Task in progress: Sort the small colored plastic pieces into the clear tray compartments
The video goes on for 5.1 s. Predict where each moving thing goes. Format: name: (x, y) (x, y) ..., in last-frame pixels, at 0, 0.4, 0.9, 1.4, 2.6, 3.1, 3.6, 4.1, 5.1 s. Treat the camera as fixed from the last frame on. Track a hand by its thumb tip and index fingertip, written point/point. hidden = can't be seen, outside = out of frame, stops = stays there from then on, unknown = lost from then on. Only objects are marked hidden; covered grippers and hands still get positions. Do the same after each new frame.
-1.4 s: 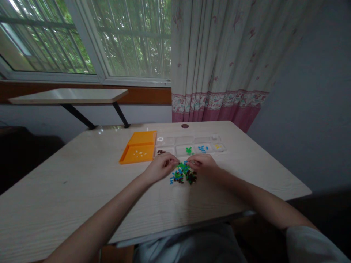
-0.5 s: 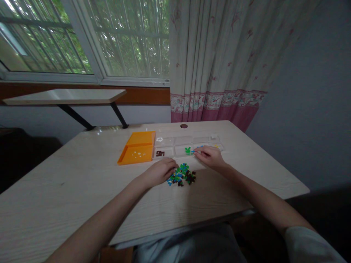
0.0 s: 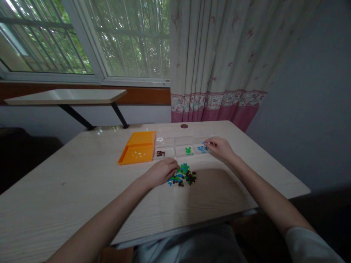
small green plastic piece: hidden hidden hidden hidden (171, 152) (173, 155) (174, 155) (182, 150) (183, 154)
left hand: (176, 171)/(180, 170) (176, 170)/(178, 171) (176, 169)/(178, 170) (178, 170)/(180, 170) (169, 155)/(169, 153) (171, 157)/(172, 155) (172, 158)/(172, 155) (179, 150)/(180, 150) (185, 168)/(185, 167)
right hand: (206, 144)/(204, 144) (207, 146)/(206, 147) (188, 163)/(187, 163) (183, 169)/(181, 171) (192, 165)/(187, 163) (189, 169)/(183, 167) (190, 169)/(183, 168) (189, 169)/(184, 168) (186, 168)/(184, 165)

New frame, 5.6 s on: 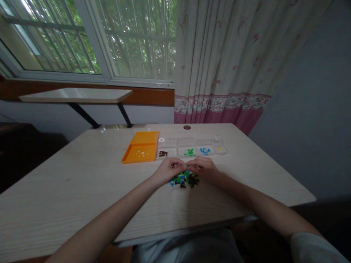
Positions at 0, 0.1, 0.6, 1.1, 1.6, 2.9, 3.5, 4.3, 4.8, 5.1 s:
small green plastic piece: (187, 166) (187, 165) (196, 154) (196, 153) (194, 150) hidden hidden hidden hidden hidden
small green plastic piece: hidden hidden hidden hidden hidden (184, 164) (184, 164) (195, 154) (195, 153) (196, 148)
left hand: (188, 168)/(187, 168) (186, 167)/(186, 168) (178, 169)/(181, 169) (179, 169)/(182, 169) (180, 169)/(181, 170) (184, 164)/(185, 166) (183, 162)/(184, 165) (178, 167)/(182, 167) (179, 167)/(178, 168) (178, 168)/(179, 168)
right hand: (189, 169)/(187, 166) (189, 167)/(187, 165) (198, 156)/(196, 153) (198, 154)/(196, 151) (196, 152)/(195, 150) (186, 166)/(187, 165) (187, 165)/(186, 164) (199, 153)/(196, 153) (198, 153)/(196, 153) (199, 149)/(197, 148)

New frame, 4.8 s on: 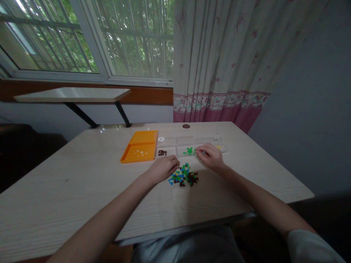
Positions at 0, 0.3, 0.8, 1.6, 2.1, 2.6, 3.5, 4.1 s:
small green plastic piece: hidden hidden hidden (184, 165) (186, 160) (193, 153) stops
right hand: (197, 152)/(195, 151) (198, 148)/(196, 147) (197, 149)/(195, 148) (186, 166)/(185, 165) (189, 161)/(188, 160) (196, 154)/(194, 153) stops

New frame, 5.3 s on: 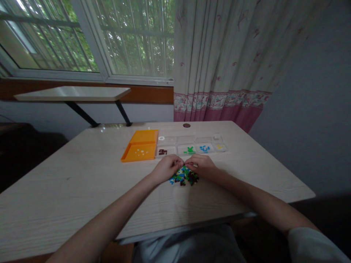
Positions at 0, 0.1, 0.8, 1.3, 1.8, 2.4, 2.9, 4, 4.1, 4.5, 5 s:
small brown plastic piece: (184, 163) (184, 163) (184, 162) (176, 150) (177, 151) (161, 150) hidden hidden hidden hidden hidden
small green plastic piece: hidden hidden hidden hidden hidden hidden hidden (186, 161) (188, 158) (196, 152) (195, 150)
left hand: (182, 163)/(184, 165) (182, 163)/(184, 165) (182, 164)/(184, 162) (173, 152)/(174, 150) (173, 153)/(174, 150) (159, 150)/(160, 151) (171, 155)/(172, 155) (183, 163)/(184, 162) (179, 163)/(180, 163) (171, 174)/(172, 173) (171, 175)/(172, 174)
right hand: (187, 166)/(186, 164) (187, 166)/(186, 164) (187, 164)/(186, 163) (191, 163)/(187, 162) (192, 163)/(188, 163) (191, 163)/(189, 164) (191, 162)/(189, 162) (188, 163)/(187, 162) (190, 161)/(189, 160) (198, 153)/(196, 152) (197, 151)/(195, 151)

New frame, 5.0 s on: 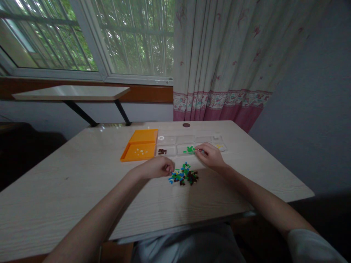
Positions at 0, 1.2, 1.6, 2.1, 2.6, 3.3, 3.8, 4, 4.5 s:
small blue plastic piece: hidden (182, 162) (185, 160) (193, 152) (207, 147) hidden hidden hidden hidden
small green plastic piece: hidden hidden hidden hidden hidden hidden (183, 162) (186, 159) (193, 152)
left hand: (170, 174)/(172, 174) (181, 163)/(181, 165) (179, 166)/(179, 166) (174, 169)/(176, 169) (175, 168)/(176, 170) (178, 163)/(179, 165) (183, 162)/(182, 166) (181, 162)/(182, 163) (180, 165)/(186, 164)
right hand: (197, 151)/(195, 150) (185, 165)/(184, 164) (188, 161)/(187, 161) (196, 154)/(194, 153) (208, 147)/(207, 147) (191, 160)/(189, 157) (187, 164)/(186, 163) (190, 160)/(189, 159) (195, 152)/(193, 151)

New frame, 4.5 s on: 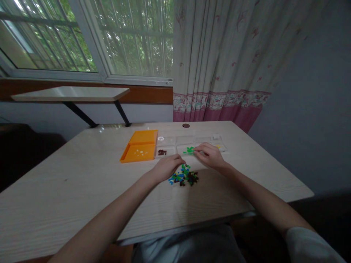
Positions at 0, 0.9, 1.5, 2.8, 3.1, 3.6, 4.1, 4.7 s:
small blue plastic piece: hidden hidden (179, 165) (193, 153) (197, 151) (209, 141) (208, 147) hidden
left hand: (180, 165)/(186, 164) (175, 166)/(178, 166) (177, 166)/(179, 165) (178, 167)/(182, 167) (178, 167)/(178, 168) stops
right hand: (195, 152)/(193, 151) (196, 149)/(195, 149) (188, 163)/(188, 162) (195, 154)/(193, 152) (198, 152)/(197, 150) (211, 143)/(209, 141) (209, 146)/(207, 145) (191, 164)/(187, 163)

